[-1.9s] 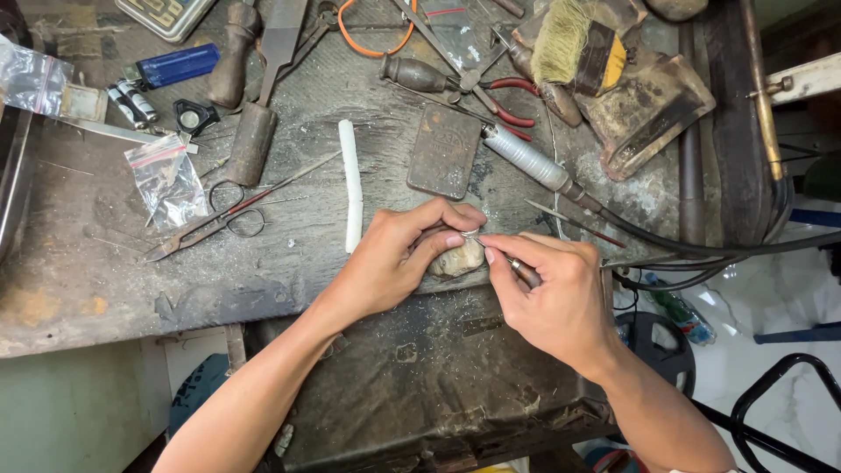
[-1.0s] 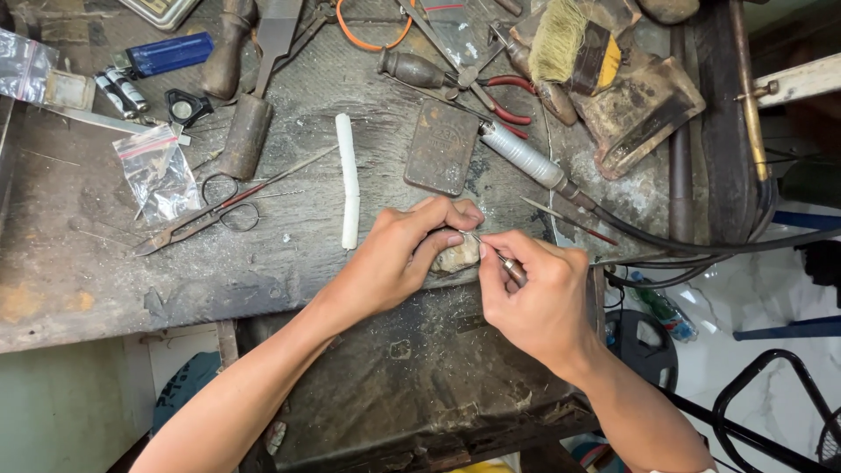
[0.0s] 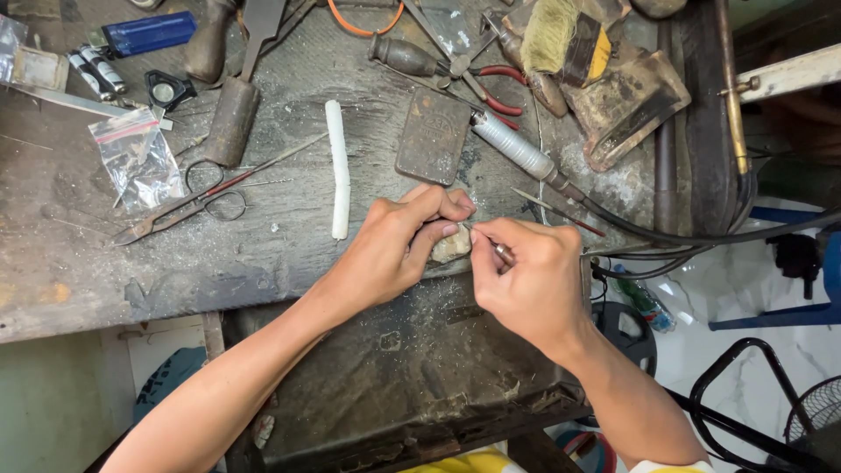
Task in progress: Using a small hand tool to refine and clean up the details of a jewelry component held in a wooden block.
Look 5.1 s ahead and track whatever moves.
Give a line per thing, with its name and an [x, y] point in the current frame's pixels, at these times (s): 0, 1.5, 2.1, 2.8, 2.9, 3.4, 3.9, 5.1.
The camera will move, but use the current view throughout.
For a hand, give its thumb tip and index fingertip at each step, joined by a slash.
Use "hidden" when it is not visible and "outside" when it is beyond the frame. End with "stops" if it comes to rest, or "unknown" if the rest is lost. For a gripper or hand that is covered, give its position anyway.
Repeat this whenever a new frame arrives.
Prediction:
right hand: [483, 230]/[472, 245] [475, 235]/[465, 243] [482, 229]/[471, 242] [482, 219]/[472, 240] [483, 219]/[470, 240] [480, 220]/[483, 250] [477, 218]/[494, 248] [478, 237]/[477, 256]

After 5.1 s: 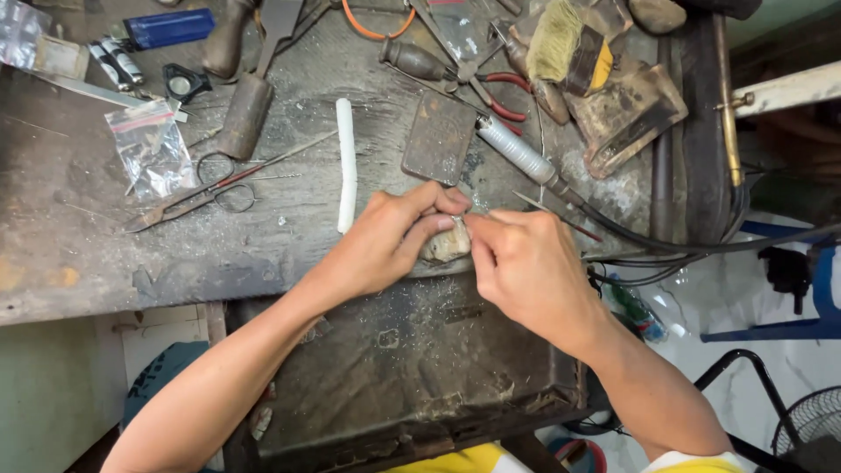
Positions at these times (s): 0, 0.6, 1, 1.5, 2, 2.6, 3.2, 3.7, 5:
left hand: [451, 214]/[459, 215] [451, 214]/[460, 213] [453, 212]/[458, 214] [454, 210]/[457, 216] [451, 209]/[455, 216] [454, 211]/[457, 215] [454, 213]/[455, 218] [452, 212]/[455, 217] [450, 201]/[468, 199]
right hand: [482, 235]/[481, 254] [486, 222]/[461, 225] [483, 220]/[460, 223] [481, 224]/[469, 240] [476, 232]/[468, 249] [483, 232]/[480, 255] [478, 221]/[480, 238] [477, 239]/[469, 254] [488, 240]/[489, 206]

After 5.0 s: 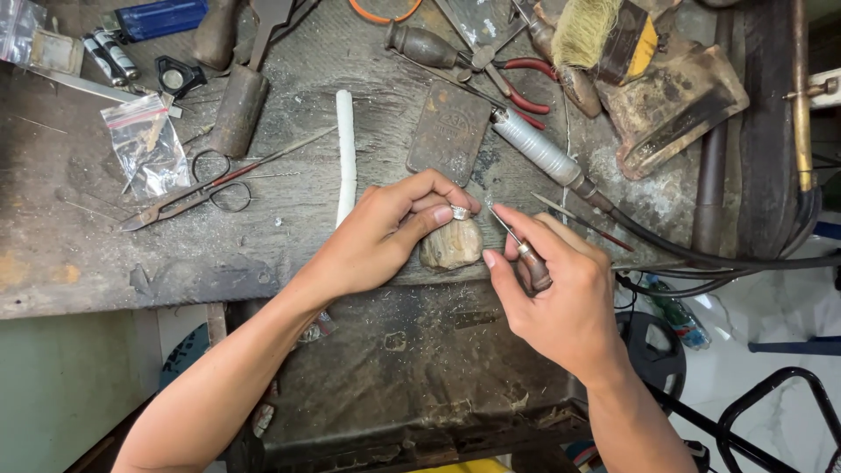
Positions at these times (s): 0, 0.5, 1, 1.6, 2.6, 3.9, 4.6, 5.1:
small wood-handled graver: [523, 247] [515, 262] [508, 259] [509, 256] [512, 240] stops
left hand: [450, 208]/[472, 207] [457, 223]/[470, 214] [456, 223]/[459, 220] [455, 220]/[454, 223] stops
right hand: [494, 251]/[496, 215] [494, 240]/[476, 241] [493, 233]/[476, 244] [492, 235]/[472, 243] [486, 227]/[499, 251] [482, 229]/[500, 247] [485, 238]/[495, 268] [479, 240]/[497, 261]

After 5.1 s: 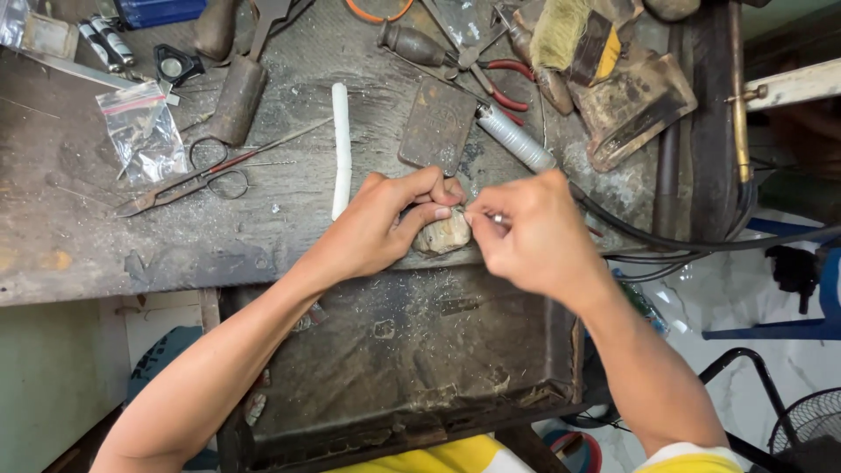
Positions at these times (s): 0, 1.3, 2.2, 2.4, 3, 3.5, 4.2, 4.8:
small wood-handled graver: [498, 218] [499, 237] [495, 236] [495, 236] [495, 234] hidden hidden [493, 223]
right hand: [470, 222]/[487, 241] [477, 222]/[465, 228] [479, 217]/[466, 227] [481, 216]/[468, 226] [478, 213]/[467, 228] [474, 217]/[474, 241] [476, 217]/[481, 243] [476, 209]/[490, 233]

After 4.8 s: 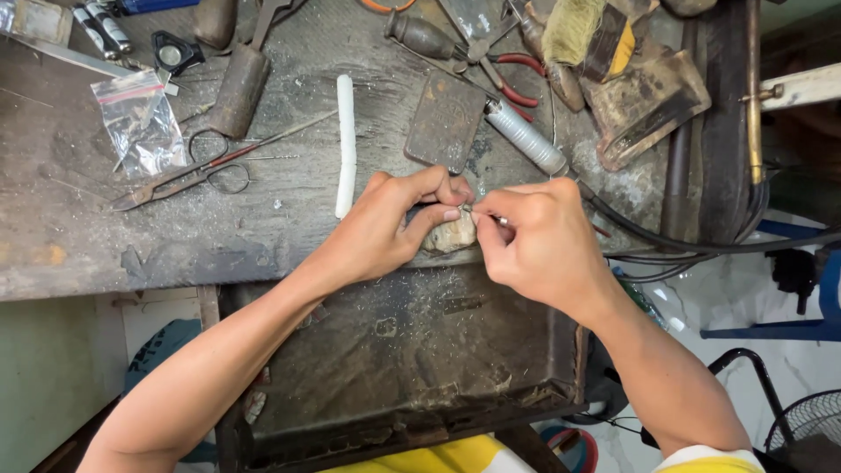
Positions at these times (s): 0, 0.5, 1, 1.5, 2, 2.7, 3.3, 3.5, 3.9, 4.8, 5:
right hand: [485, 207]/[499, 233] [484, 210]/[494, 225] [477, 214]/[488, 244] [482, 221]/[493, 250] [476, 218]/[490, 235] [487, 217]/[471, 231] [489, 215]/[469, 229] [487, 214]/[467, 226] [487, 213]/[472, 230] [477, 217]/[474, 239] [482, 215]/[484, 235]

